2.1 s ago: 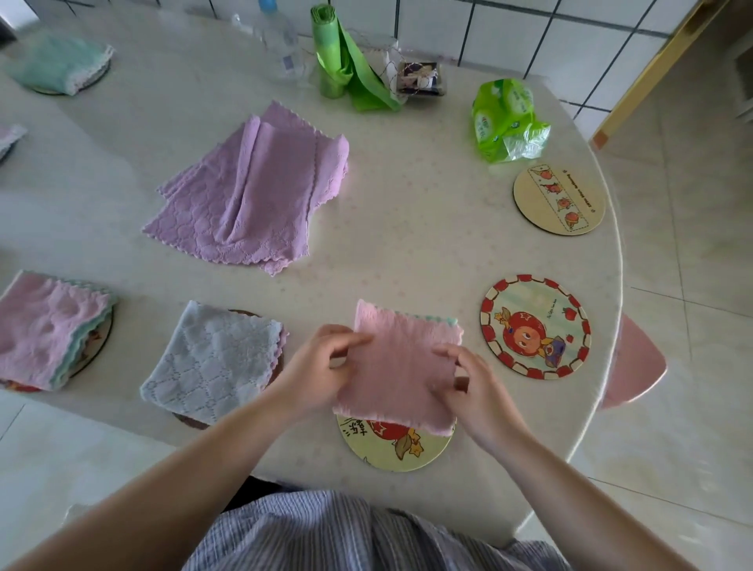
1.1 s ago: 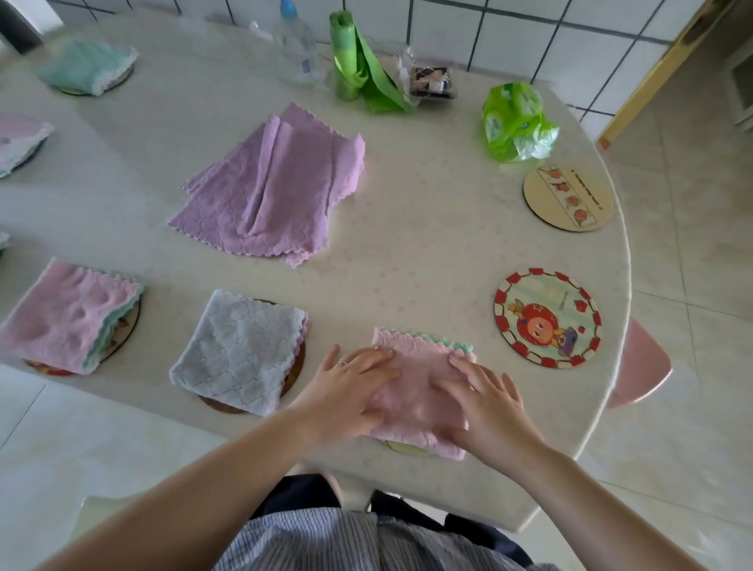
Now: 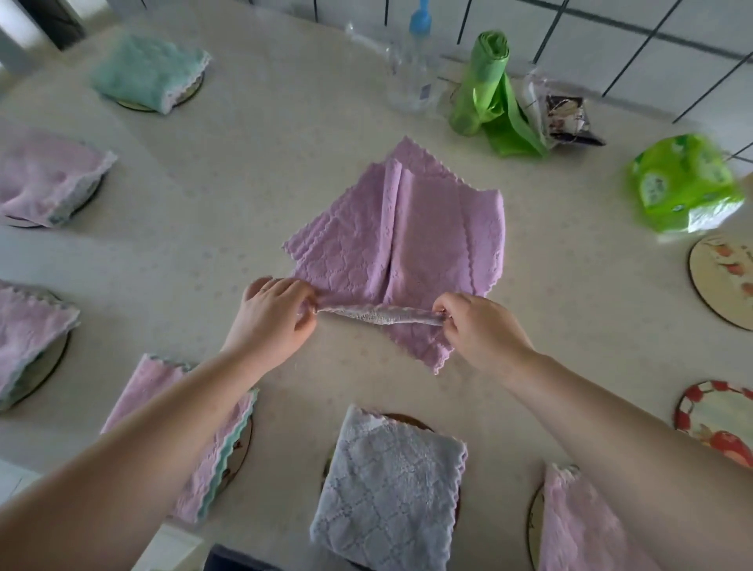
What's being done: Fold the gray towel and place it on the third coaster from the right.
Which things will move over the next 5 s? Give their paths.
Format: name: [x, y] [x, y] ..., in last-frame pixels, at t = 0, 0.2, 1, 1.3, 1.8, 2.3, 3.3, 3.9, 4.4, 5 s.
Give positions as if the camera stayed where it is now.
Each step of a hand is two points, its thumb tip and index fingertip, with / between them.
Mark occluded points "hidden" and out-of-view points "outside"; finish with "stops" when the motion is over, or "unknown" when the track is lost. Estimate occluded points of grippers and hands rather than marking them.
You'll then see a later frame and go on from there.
gray and purple reversible towel: [400, 253] [401, 259] [613, 216] [697, 294] outside [661, 419] [649, 389] [646, 388] [638, 383] [620, 381]
left hand: [309, 307]/[311, 307] [302, 265]/[303, 259] [478, 143]/[516, 106] [584, 222]/[564, 221] [702, 344]/[672, 343] [548, 386]/[536, 400] [546, 401]/[531, 364] [557, 408]/[555, 374] [595, 395]/[567, 345] [622, 436]/[629, 428]
right hand: [446, 318]/[435, 313] [460, 269]/[444, 267] outside outside outside outside/[752, 409] [731, 419]/[740, 376] [726, 406]/[725, 368] [697, 410]/[675, 360] [618, 331]/[608, 325]

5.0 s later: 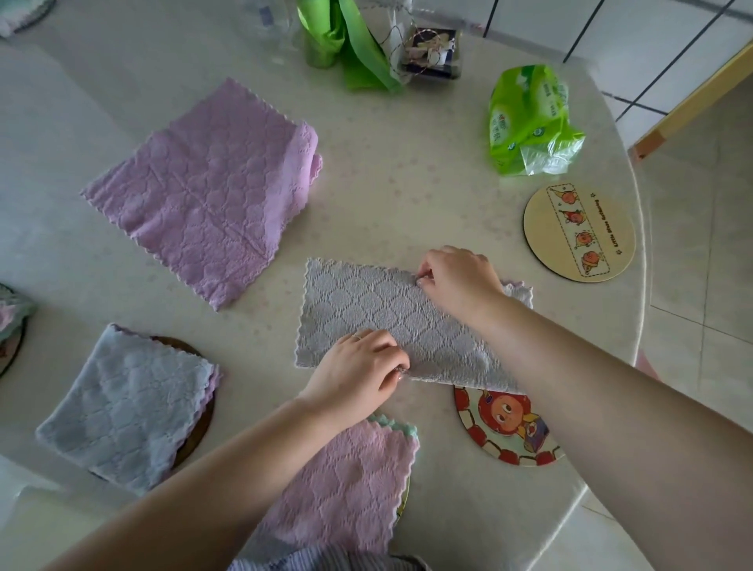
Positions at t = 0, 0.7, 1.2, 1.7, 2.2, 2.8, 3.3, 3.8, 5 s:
gray and purple reversible towel: [406, 320] [417, 295] [419, 290] [421, 292] [416, 341] [426, 287] [431, 285] [430, 285] [437, 298]
left hand: [396, 374]/[403, 367] [363, 287]/[367, 258] [353, 293]/[366, 258] [366, 339]/[389, 311] [351, 359]/[366, 341] [383, 265]/[380, 250] [390, 285]/[411, 281] [396, 282]/[392, 242] [381, 295]/[400, 269]
right hand: [422, 272]/[420, 267] [454, 281]/[457, 251] [465, 302]/[452, 271] [485, 339]/[457, 310] [460, 378]/[447, 384] [468, 291]/[468, 319] [472, 295]/[464, 263] [467, 293]/[477, 259] [480, 304]/[488, 271]

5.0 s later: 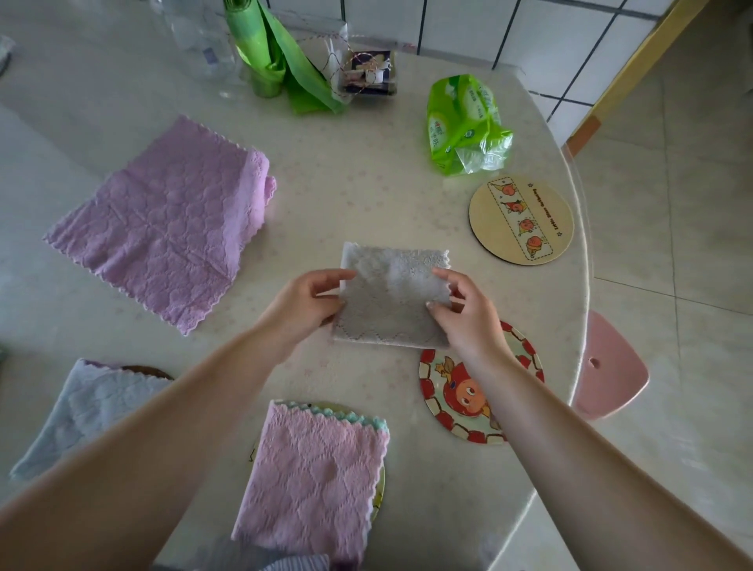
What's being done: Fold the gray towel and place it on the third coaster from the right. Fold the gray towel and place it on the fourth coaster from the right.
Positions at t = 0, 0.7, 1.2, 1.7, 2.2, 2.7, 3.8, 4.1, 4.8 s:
gray and purple reversible towel: [393, 295] [478, 373] [477, 370] [490, 360] stops
gray and purple reversible towel: [168, 220] [168, 220] [168, 220] [168, 220] [168, 220] [167, 200] [101, 60] [171, 247] [208, 274]
left hand: [340, 299]/[355, 273] [429, 374]/[442, 344] [444, 396]/[451, 342] [213, 353]/[228, 337] [103, 315]/[127, 289] [91, 273]/[101, 248] outside [26, 243]/[21, 248] [87, 234]/[99, 234]
right hand: [431, 297]/[435, 265] [517, 403]/[520, 362] [496, 403]/[502, 353] [300, 375]/[296, 343] [159, 355]/[169, 322] [184, 289]/[180, 273] [203, 33]/[183, 15] [280, 286]/[261, 290] [279, 240]/[283, 254]

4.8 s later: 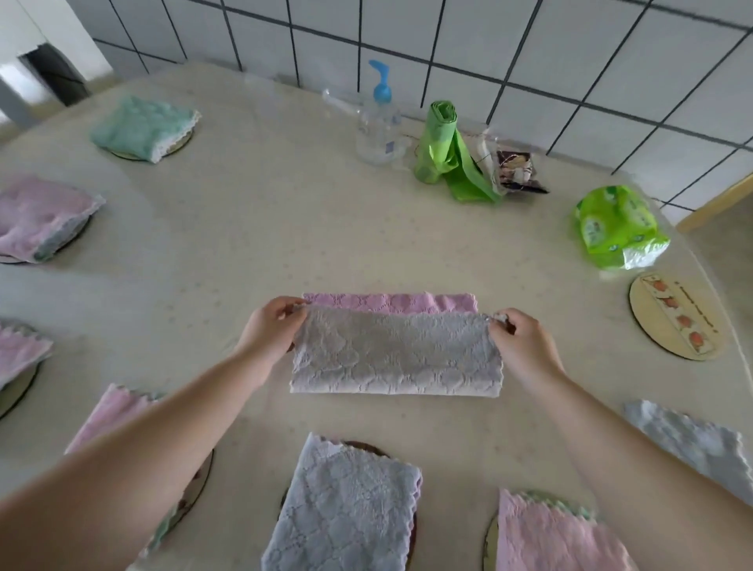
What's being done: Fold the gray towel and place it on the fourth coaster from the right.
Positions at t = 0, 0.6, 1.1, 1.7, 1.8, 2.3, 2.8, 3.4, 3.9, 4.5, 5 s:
gray and purple reversible towel: [397, 346] [394, 340] [394, 339] [393, 340] [393, 339] [393, 341] [388, 339] [387, 337] [386, 337] [384, 362] [385, 346]
left hand: [304, 304]/[310, 304] [303, 292]/[305, 295] [309, 351]/[295, 327] [331, 367]/[337, 344] [363, 360]/[372, 339] [349, 370]/[353, 343] [386, 380]/[393, 381] [330, 328]/[348, 328] [331, 367]/[348, 354] [331, 370]/[343, 367] [337, 344]/[335, 349]
right hand: [494, 325]/[497, 338] [481, 295]/[477, 304] [486, 346]/[499, 326] [464, 356]/[460, 336] [421, 360]/[417, 335] [452, 356]/[451, 337] [404, 298]/[394, 301] [440, 345]/[433, 336] [431, 354]/[424, 354] [429, 383]/[425, 380] [429, 354]/[425, 354]

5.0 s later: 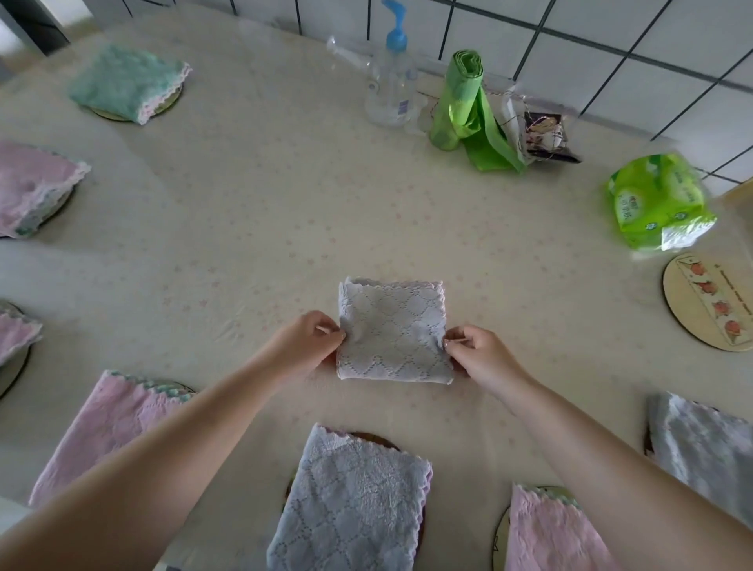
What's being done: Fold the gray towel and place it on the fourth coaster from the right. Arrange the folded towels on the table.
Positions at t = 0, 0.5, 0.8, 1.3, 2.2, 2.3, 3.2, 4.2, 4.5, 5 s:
gray and purple reversible towel: [706, 453] [706, 453] [706, 453] [706, 453] [706, 453] [706, 453] [706, 453] [706, 453] [709, 469] [717, 470]
gray and purple reversible towel: [394, 331] [397, 324] [396, 325] [395, 325] [563, 392] [611, 406] [711, 300] [708, 292] stops
left hand: [344, 330]/[341, 336] [358, 330]/[369, 296] [358, 324]/[360, 287] [368, 334]/[355, 284] [514, 399]/[531, 362] [567, 413]/[586, 375] [689, 301]/[698, 268] [649, 371]/[657, 359] [667, 467]/[669, 459] [661, 470]/[657, 460]
right hand: [442, 341]/[438, 342] [432, 351]/[431, 312] [426, 336]/[435, 301] [434, 340]/[442, 305] [627, 417]/[637, 426] [682, 436]/[676, 427] outside outside outside outside

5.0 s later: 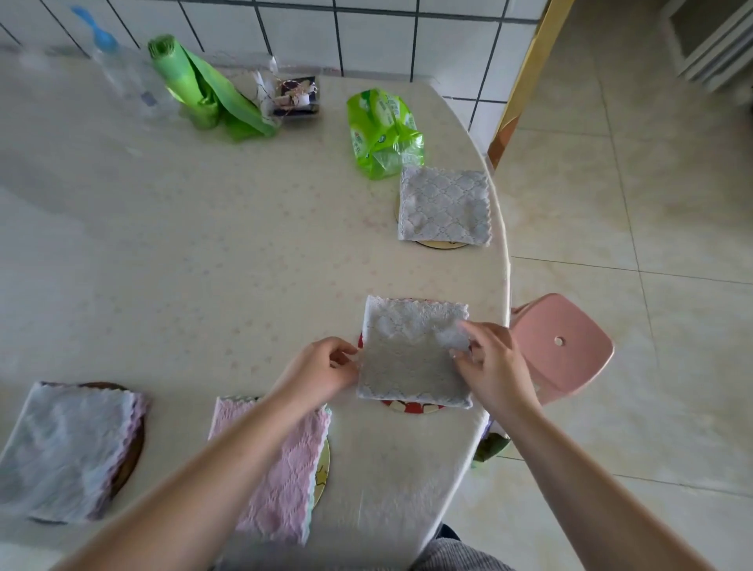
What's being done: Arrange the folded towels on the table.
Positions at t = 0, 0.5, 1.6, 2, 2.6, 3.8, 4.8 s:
pink towel with green edging: [280, 477] [274, 462] [288, 450] [309, 453] stops
blue-gray towel with purple edging: [71, 450] [71, 450] [71, 450] [71, 450] [79, 449] [90, 452] [90, 452]
left hand: [359, 361]/[358, 353] [210, 444]/[209, 436] [190, 494]/[211, 441] outside [6, 478]/outside outside outside
right hand: [455, 349]/[457, 317] [327, 466]/[324, 434] [247, 506]/[271, 450] [106, 479]/[112, 447] [105, 471]/[115, 490] outside outside

